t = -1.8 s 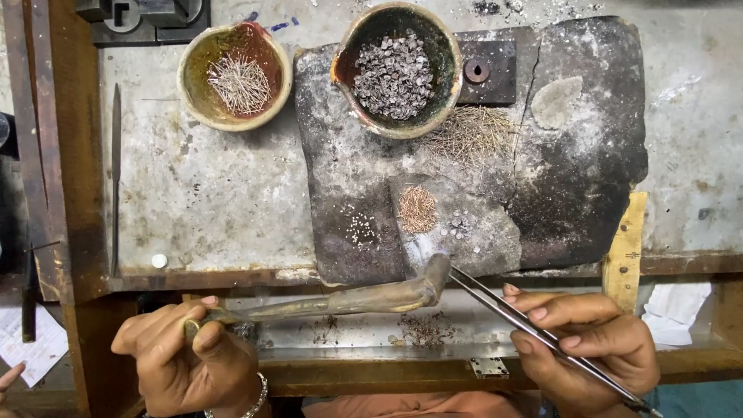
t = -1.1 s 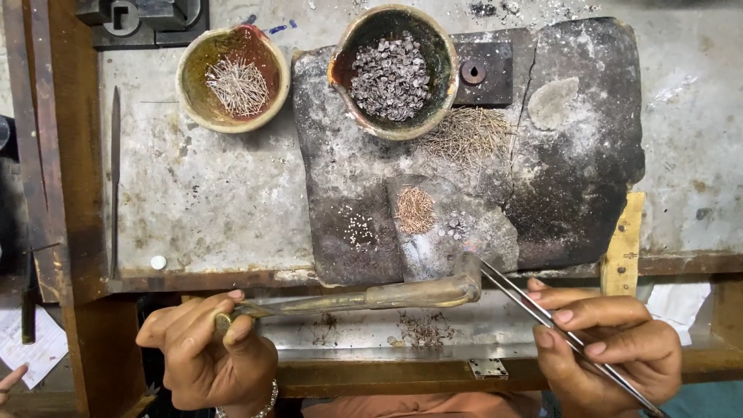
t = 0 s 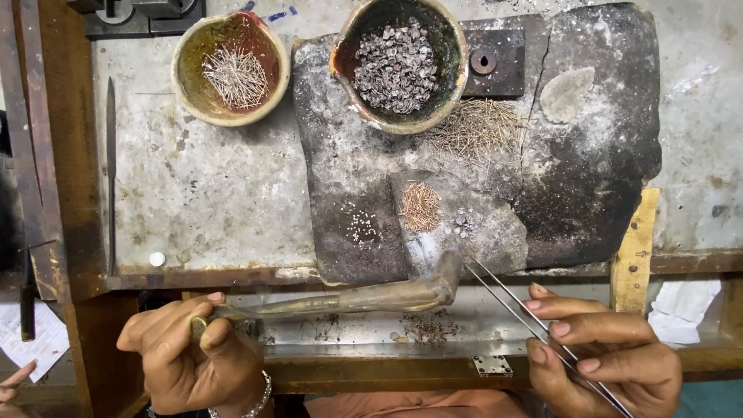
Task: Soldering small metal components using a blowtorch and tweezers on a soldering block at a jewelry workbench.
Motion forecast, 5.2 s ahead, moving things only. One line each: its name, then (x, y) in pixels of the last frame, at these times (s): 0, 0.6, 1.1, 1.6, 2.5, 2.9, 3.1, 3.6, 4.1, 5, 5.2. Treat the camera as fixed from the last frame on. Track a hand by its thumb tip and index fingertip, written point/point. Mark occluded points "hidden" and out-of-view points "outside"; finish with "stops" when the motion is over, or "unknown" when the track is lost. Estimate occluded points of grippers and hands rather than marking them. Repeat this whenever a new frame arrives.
brass blowtorch: (337, 302) (299, 296) (284, 292) (298, 295) (308, 295) (310, 297) (310, 297) (310, 297) (312, 298) (337, 304) (335, 305)
long steel tweezers: (550, 341) (540, 339) (511, 323) (545, 322) (567, 338) (594, 334) (614, 318) (616, 300) (610, 316) (565, 325) (563, 323)
left hand: (214, 325)/(205, 317) (160, 330)/(158, 324) (142, 334)/(137, 329) (165, 329)/(165, 324) (184, 320)/(179, 317) (181, 318)/(179, 314) (185, 320)/(174, 315) (184, 322)/(176, 314) (186, 317)/(180, 312) (215, 313)/(211, 305) (210, 315)/(205, 309)
right hand: (539, 359)/(590, 367) (560, 386)/(579, 371) (496, 341)/(537, 345) (549, 333)/(585, 352) (553, 356)/(595, 364) (571, 339)/(616, 349) (607, 319)/(642, 326) (620, 295)/(647, 313) (587, 310)/(637, 322) (547, 325)/(585, 336) (548, 324)/(586, 335)

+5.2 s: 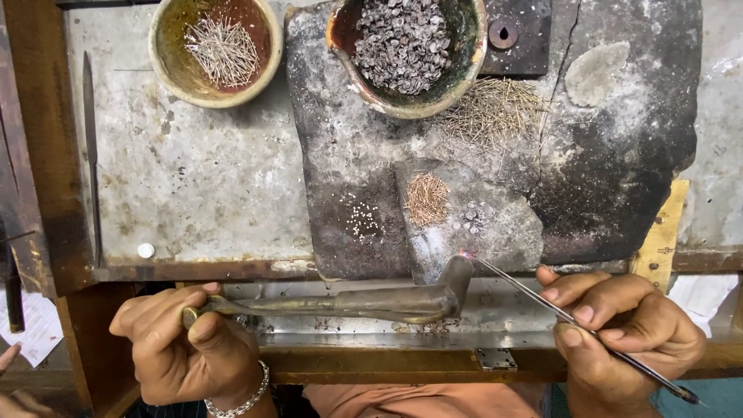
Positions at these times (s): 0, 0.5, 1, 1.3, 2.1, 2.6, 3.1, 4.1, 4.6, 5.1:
brass blowtorch: (337, 304) (334, 308) (337, 307) (320, 309) (316, 304) (314, 302) (317, 306) (337, 309) stops
left hand: (202, 318)/(198, 309) (202, 320)/(194, 310) (205, 319)/(199, 308) (185, 321)/(184, 307) (180, 316)/(181, 306) (181, 317)/(183, 306) (184, 321)/(179, 309) (206, 322)/(199, 310) (208, 320)/(202, 307) (209, 318)/(205, 305)
right hand: (566, 328)/(608, 343) (561, 330)/(602, 344) (563, 334)/(601, 342) (571, 335)/(615, 350) (582, 331)/(624, 345) (576, 322)/(614, 333) (578, 328)/(620, 341) (562, 338)/(601, 345) stops

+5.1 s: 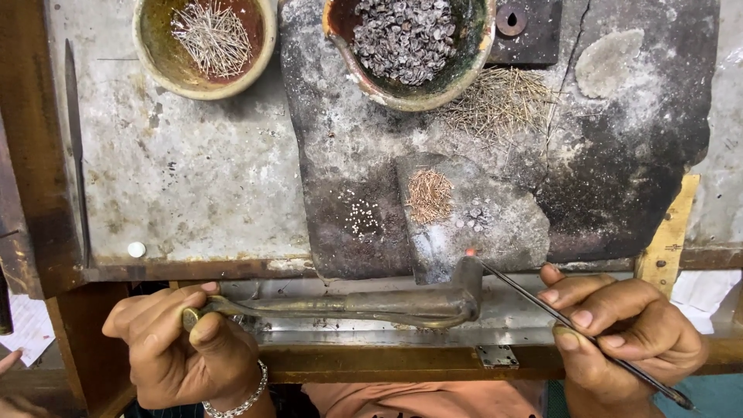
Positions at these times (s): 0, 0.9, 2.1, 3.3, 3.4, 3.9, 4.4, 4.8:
brass blowtorch: (340, 307) (338, 305) (315, 293) (355, 283) (347, 286) (356, 295) stops
long steel tweezers: (585, 336) (585, 335) (594, 341) (605, 350) (614, 336) (601, 323) stops
left hand: (203, 321)/(200, 307) (204, 319)/(198, 309) (176, 320)/(173, 308) (218, 316)/(209, 303) (212, 313)/(207, 300) (222, 313)/(215, 300) stops
right hand: (565, 341)/(608, 341) (566, 337)/(607, 346) (570, 349)/(622, 351) (587, 364)/(630, 377) (597, 338)/(642, 358) (582, 323)/(626, 339) (585, 323)/(628, 333) (584, 323)/(627, 333)

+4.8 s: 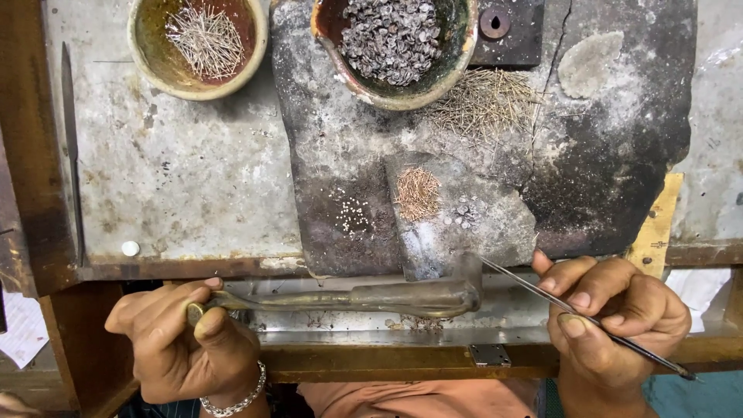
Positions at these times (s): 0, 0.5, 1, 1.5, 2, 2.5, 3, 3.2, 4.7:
brass blowtorch: (345, 298) (346, 297) (346, 298) (346, 299) (339, 300) (316, 296) (306, 275) (304, 265) (362, 278)
long steel tweezers: (585, 317) (585, 318) (585, 319) (585, 319) (585, 320) (585, 320) (588, 317) (592, 326) (615, 321)
left hand: (208, 315)/(202, 302) (211, 314)/(207, 300) (210, 312)/(203, 301) (209, 312)/(204, 301) (202, 316)/(198, 300) (177, 316)/(174, 302) (172, 314)/(168, 299) (168, 316)/(163, 303) (232, 307)/(220, 294)
right hand: (569, 320)/(610, 329) (568, 321)/(611, 331) (569, 321)/(610, 328) (570, 321)/(609, 328) (569, 322)/(611, 329) (569, 324)/(610, 331) (565, 315)/(607, 327) (565, 327)/(608, 333) (584, 321)/(635, 326)

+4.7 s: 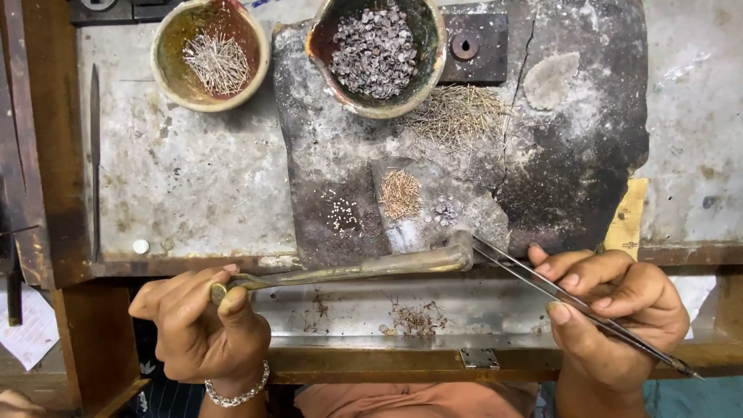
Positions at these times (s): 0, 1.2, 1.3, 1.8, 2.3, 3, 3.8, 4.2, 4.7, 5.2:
right hand: (557, 310)/(600, 312) (568, 313)/(603, 319) (564, 313)/(602, 324) (562, 310)/(600, 322) (555, 310)/(593, 321) stops

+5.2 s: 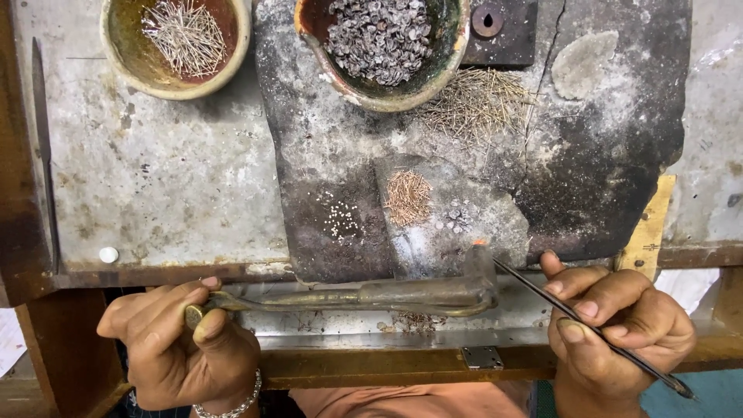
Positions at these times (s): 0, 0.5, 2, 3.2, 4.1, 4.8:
brass blowtorch: (351, 296) (323, 295) (367, 287) (361, 296) (344, 301) (346, 300)
long steel tweezers: (590, 326) (587, 323) (612, 324) (607, 336) (623, 343) (589, 338)
left hand: (208, 313)/(202, 301) (184, 316)/(175, 303) (228, 304)/(213, 294) (219, 313)/(209, 301) (203, 324)/(190, 306) (203, 322)/(194, 306)
right hand: (568, 327)/(610, 338) (573, 328)/(614, 342) (590, 319)/(631, 326) (582, 324)/(631, 335) (619, 365)/(654, 352) (599, 410)/(583, 363)

